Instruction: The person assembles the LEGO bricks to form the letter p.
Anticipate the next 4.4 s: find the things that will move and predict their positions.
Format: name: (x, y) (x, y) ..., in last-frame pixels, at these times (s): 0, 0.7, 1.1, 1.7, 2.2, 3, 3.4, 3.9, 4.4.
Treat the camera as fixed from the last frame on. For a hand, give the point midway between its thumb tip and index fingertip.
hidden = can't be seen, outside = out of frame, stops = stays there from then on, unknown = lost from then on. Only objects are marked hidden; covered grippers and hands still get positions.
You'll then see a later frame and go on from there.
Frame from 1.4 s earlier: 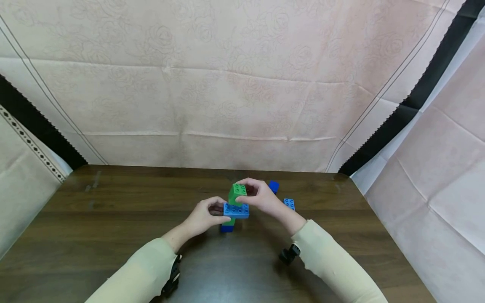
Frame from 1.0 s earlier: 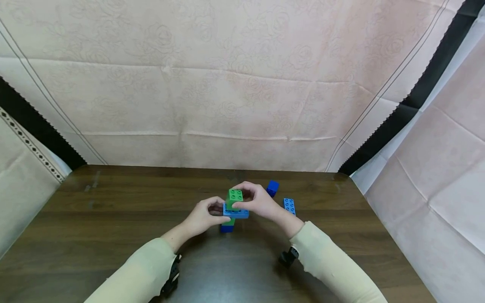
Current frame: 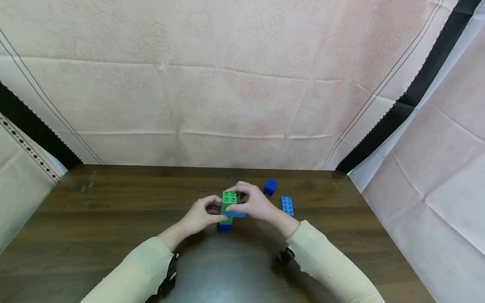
right hand: (224, 201) (223, 202) (224, 203) (224, 202) (255, 180) (272, 178) (269, 181) (267, 185) (263, 187)

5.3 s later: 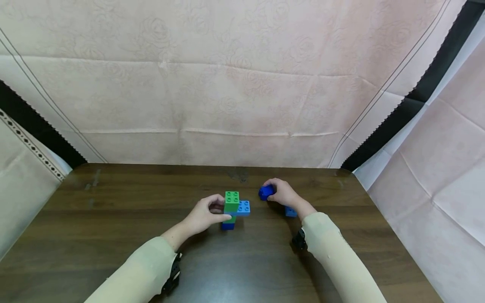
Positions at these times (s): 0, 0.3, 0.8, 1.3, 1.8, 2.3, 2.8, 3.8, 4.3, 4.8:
dark blue square LEGO brick: (266, 193) (264, 191) (264, 187) (263, 190) (263, 190) (259, 194) (254, 198) (252, 198) stops
right hand: (264, 192) (263, 191) (263, 188) (261, 189) (260, 189) (256, 193) (251, 198) (248, 199) stops

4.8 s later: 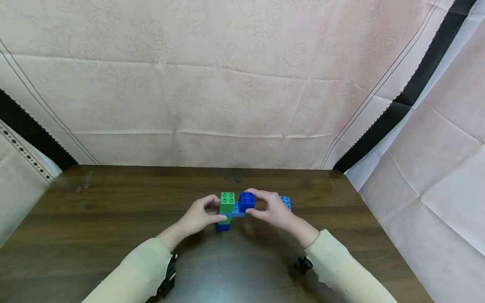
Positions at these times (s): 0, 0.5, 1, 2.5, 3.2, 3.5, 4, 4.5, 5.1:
right hand: (242, 202) (243, 202) (242, 202) (286, 202) (281, 206) (283, 204) (282, 202) (281, 199) (280, 193)

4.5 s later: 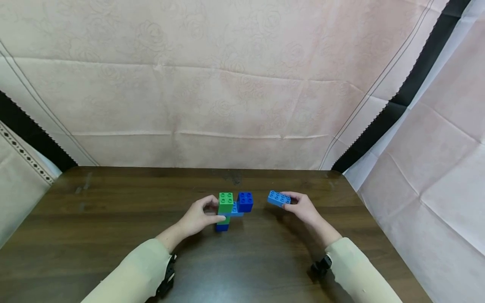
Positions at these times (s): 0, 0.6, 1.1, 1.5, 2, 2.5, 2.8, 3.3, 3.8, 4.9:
light blue long LEGO brick: (279, 199) (277, 192) (273, 185) (266, 181) (254, 180) (241, 185) (236, 190) (234, 192) stops
right hand: (280, 199) (278, 193) (273, 186) (266, 182) (254, 181) (243, 184) (238, 189) (235, 191) (235, 193) (233, 195)

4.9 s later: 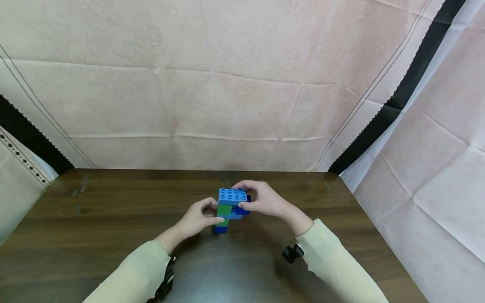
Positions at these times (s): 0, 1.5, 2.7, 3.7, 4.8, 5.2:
green square LEGO brick: (224, 210) (224, 210) (224, 210) (229, 201) (240, 187) (240, 185)
dark blue square LEGO brick: (242, 210) (242, 210) (242, 210) (250, 206) (259, 190) (260, 188)
light blue long LEGO brick: (232, 196) (232, 197) (232, 197) (238, 186) (245, 173) (245, 174)
stack of blue, green and light blue LEGO bricks: (223, 223) (223, 223) (223, 223) (226, 218) (237, 210) (238, 207)
left hand: (221, 214) (221, 214) (221, 214) (224, 215) (232, 219) (233, 219)
right hand: (233, 197) (223, 198) (235, 198) (243, 187) (251, 172) (252, 173)

